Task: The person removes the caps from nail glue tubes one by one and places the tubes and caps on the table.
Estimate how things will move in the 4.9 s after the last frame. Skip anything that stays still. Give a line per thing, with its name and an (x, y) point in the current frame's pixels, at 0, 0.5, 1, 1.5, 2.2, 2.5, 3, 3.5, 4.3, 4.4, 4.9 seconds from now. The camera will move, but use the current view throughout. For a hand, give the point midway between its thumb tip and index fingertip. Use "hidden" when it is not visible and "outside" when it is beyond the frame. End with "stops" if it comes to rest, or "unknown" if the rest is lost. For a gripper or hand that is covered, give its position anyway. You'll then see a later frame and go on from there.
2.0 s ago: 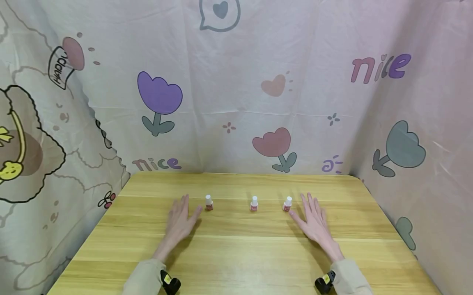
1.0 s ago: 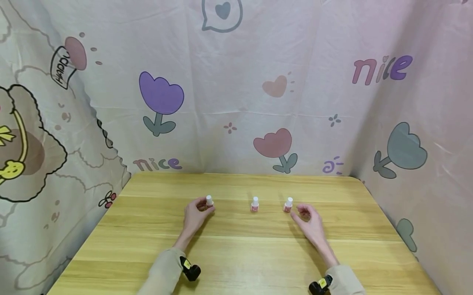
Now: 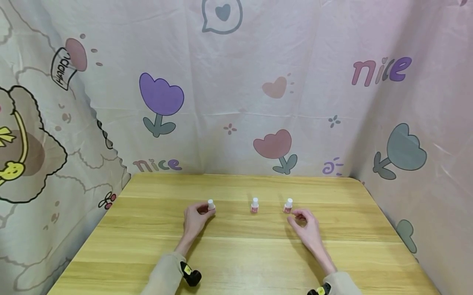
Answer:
small nail glue bottle with pink label: (211, 209) (216, 213) (220, 217) (228, 223) (240, 232) (243, 235) stops
white glue cap with brush: (211, 202) (215, 206) (220, 211) (227, 216) (240, 225) (244, 228) (247, 231) stops
left hand: (208, 209) (212, 215) (216, 220) (224, 227) (237, 236) (240, 239) (243, 242) stops
right hand: (286, 218) (282, 219) (276, 220) (266, 223) (253, 230) (248, 234) (243, 237) stops

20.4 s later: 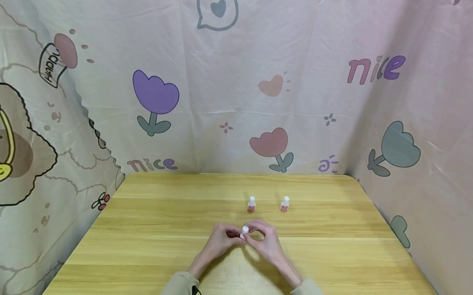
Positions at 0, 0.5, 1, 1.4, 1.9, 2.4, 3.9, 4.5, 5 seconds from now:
small nail glue bottle with pink label: (243, 237) (243, 236) (244, 237) (243, 236) (244, 236) (244, 237) (244, 238) (237, 236) (233, 234)
white glue cap with brush: (245, 229) (245, 229) (246, 228) (247, 227) (249, 225) (253, 222) (261, 219) (253, 222) (251, 223)
left hand: (242, 241) (242, 241) (243, 241) (241, 242) (242, 242) (241, 242) (241, 243) (234, 241) (230, 239)
right hand: (239, 234) (240, 233) (240, 232) (240, 231) (244, 229) (248, 227) (255, 221) (251, 226) (247, 226)

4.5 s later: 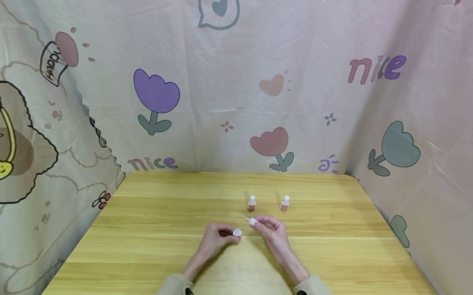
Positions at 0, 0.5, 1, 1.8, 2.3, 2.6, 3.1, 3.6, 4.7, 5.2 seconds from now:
small nail glue bottle with pink label: (237, 235) (233, 233) (232, 232) (227, 229) (218, 221) (214, 217) (210, 211) (209, 208) stops
white glue cap with brush: (253, 221) (251, 222) (252, 221) (246, 220) (239, 215) (234, 212) (226, 208) (220, 206) stops
left hand: (235, 240) (231, 238) (228, 237) (223, 233) (215, 225) (210, 221) (206, 214) (205, 210) (202, 208) (196, 207)
right hand: (251, 225) (247, 225) (247, 225) (239, 224) (232, 218) (227, 216) (220, 211) (215, 209) (215, 209) (224, 218)

